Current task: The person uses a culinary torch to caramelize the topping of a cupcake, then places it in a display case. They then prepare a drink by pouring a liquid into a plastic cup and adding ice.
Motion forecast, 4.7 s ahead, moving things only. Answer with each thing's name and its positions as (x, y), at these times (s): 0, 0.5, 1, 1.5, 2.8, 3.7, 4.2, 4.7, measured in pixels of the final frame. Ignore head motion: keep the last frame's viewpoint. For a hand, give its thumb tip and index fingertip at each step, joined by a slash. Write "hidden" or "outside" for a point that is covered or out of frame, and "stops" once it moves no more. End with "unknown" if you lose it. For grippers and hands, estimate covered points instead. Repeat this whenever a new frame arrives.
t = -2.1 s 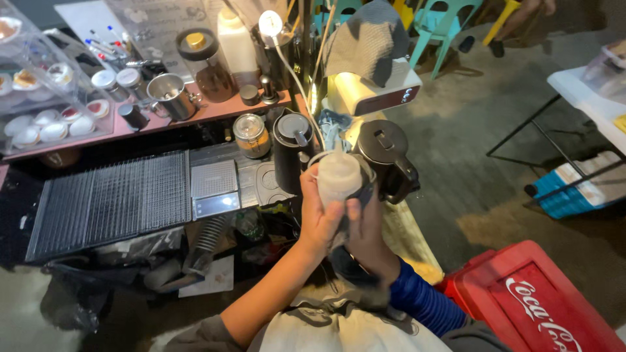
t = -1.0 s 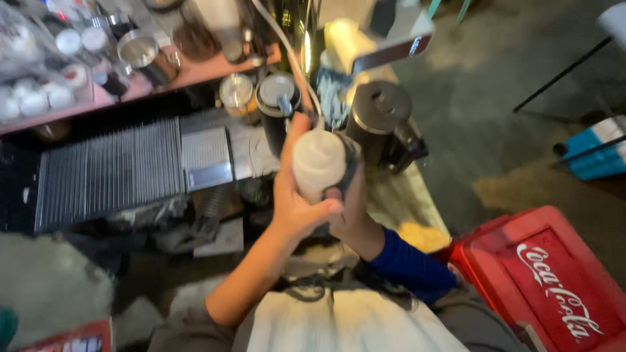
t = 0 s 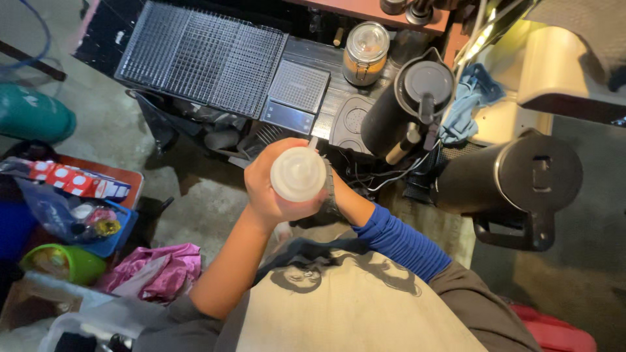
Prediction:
translucent squeeze bottle: (299, 180) (177, 53) outside outside (180, 30) (157, 10) (145, 21) outside
white nozzle cap: (298, 173) (190, 65) (218, 15) (231, 12) (227, 58) (258, 74) (186, 31) (299, 39)
gray cleaning cloth: (330, 196) (337, 129) hidden hidden (317, 84) stops
left hand: (324, 188)/(298, 143) (230, 92)/(205, 56) (243, 63)/(246, 27) (254, 59)/(258, 26) (241, 105)/(246, 76) (247, 93)/(251, 59) (208, 103)/(239, 91) (169, 39)/outside
right hand: (282, 160)/(274, 162) (344, 130)/(358, 121) (347, 144)/(349, 138) (350, 160)/(357, 148) (233, 87)/(246, 64) (271, 81)/(278, 102) (238, 88)/(215, 58) (313, 76)/(325, 34)

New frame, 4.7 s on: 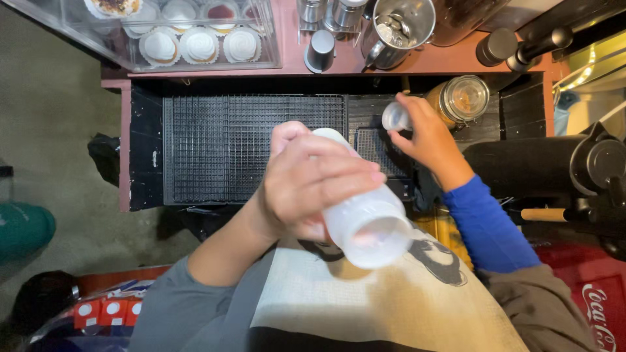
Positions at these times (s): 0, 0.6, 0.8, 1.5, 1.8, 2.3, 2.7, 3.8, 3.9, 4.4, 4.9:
translucent squeeze bottle: (350, 196) (366, 234) (342, 219) (312, 142) (393, 142) (409, 147) stops
white nozzle cap: (396, 116) (375, 103) (376, 110) stops
tin can with blue label: hidden hidden hidden hidden hidden hidden hidden (73, 336) (73, 336) outside outside
left hand: (371, 229)/(376, 181) (430, 302)/(434, 290) (386, 253)/(376, 225) (337, 158)/(312, 121) (408, 155)/(391, 113) (375, 155)/(336, 115) (204, 203)/(216, 175) outside/(162, 335) outside/(160, 339) outside/(228, 351) outside
right hand: (392, 135)/(402, 93) (373, 120)/(381, 89) (378, 130)/(394, 94) (384, 188)/(389, 178) (407, 197)/(415, 205) (397, 203)/(399, 206) (424, 227)/(347, 164) (115, 325)/(114, 318) (89, 343)/(83, 338) (103, 314)/(104, 308) outside

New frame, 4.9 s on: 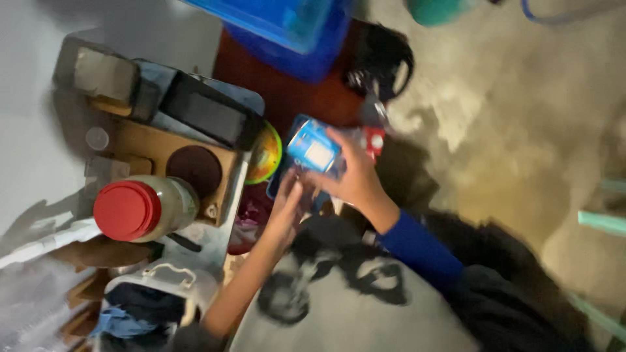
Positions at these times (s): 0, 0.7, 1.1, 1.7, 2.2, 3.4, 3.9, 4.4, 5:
tin can with blue label: (314, 147) outside outside outside outside outside outside outside outside
left hand: (297, 186)/(301, 174) outside outside outside outside outside outside outside outside
right hand: (312, 174)/(330, 129) outside outside outside outside outside outside outside outside

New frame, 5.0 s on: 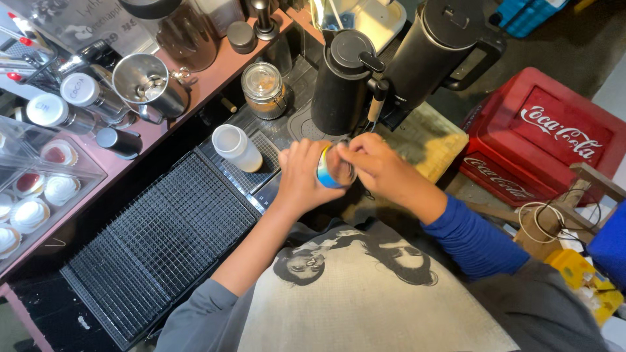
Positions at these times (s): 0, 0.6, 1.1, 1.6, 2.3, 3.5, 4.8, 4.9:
gray cleaning cloth: (354, 181) (344, 204) (320, 170) (307, 144) stops
tin can with blue label: (333, 167) (318, 182) (294, 206) (262, 220) (303, 193) (336, 196) (344, 205) (341, 207)
left hand: (343, 188)/(332, 146) (331, 203)/(317, 164) (312, 224)/(287, 189) (284, 231)/(251, 199) (319, 212)/(298, 173) (344, 218)/(340, 180) (342, 219)/(346, 187) (338, 218)/(342, 185)
right hand: (356, 167)/(338, 153) (353, 194)/(322, 188) (328, 143)/(315, 140) (314, 219)/(325, 215) (353, 232)/(367, 234) (346, 211)/(341, 202) (357, 202)/(361, 199) (356, 204)/(359, 200)

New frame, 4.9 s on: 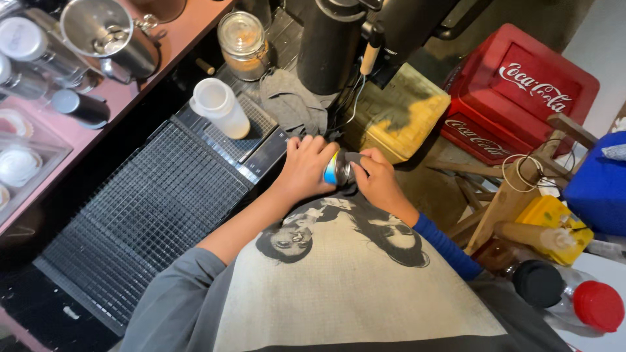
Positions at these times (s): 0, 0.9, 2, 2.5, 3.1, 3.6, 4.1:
tin can with blue label: (336, 170) (288, 193) (186, 184) (133, 267) (57, 287) (195, 172) (213, 264)
black wire rack: (147, 221) (147, 221) (147, 221) (157, 217) (207, 261) (418, 282) outside
left hand: (333, 182)/(336, 147) (302, 203)/(286, 171) (214, 175)/(169, 174) (164, 249)/(116, 259) (117, 268)/(51, 261) (227, 169)/(185, 144) (314, 282)/(277, 220)
right hand: (351, 166)/(353, 162) (344, 172)/(332, 179) (292, 190)/(284, 180) (241, 196)/(233, 161) (297, 212)/(292, 211) outside/(496, 342) outside

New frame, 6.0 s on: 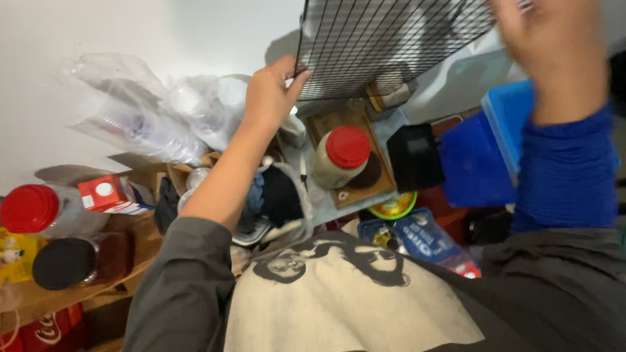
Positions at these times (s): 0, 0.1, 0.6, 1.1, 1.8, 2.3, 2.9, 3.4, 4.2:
black wire rack: (386, 39) (372, 35) (323, 52) outside (404, 11) (326, 59) (312, 60) (315, 58) (270, 114)
left hand: (308, 74)/(297, 72) (305, 70)/(295, 68) (283, 74)/(273, 77) (382, 38)/(384, 3) outside (268, 65)/(261, 66) (262, 58)/(255, 57) (256, 116)/(248, 113) (195, 290)/(163, 274)

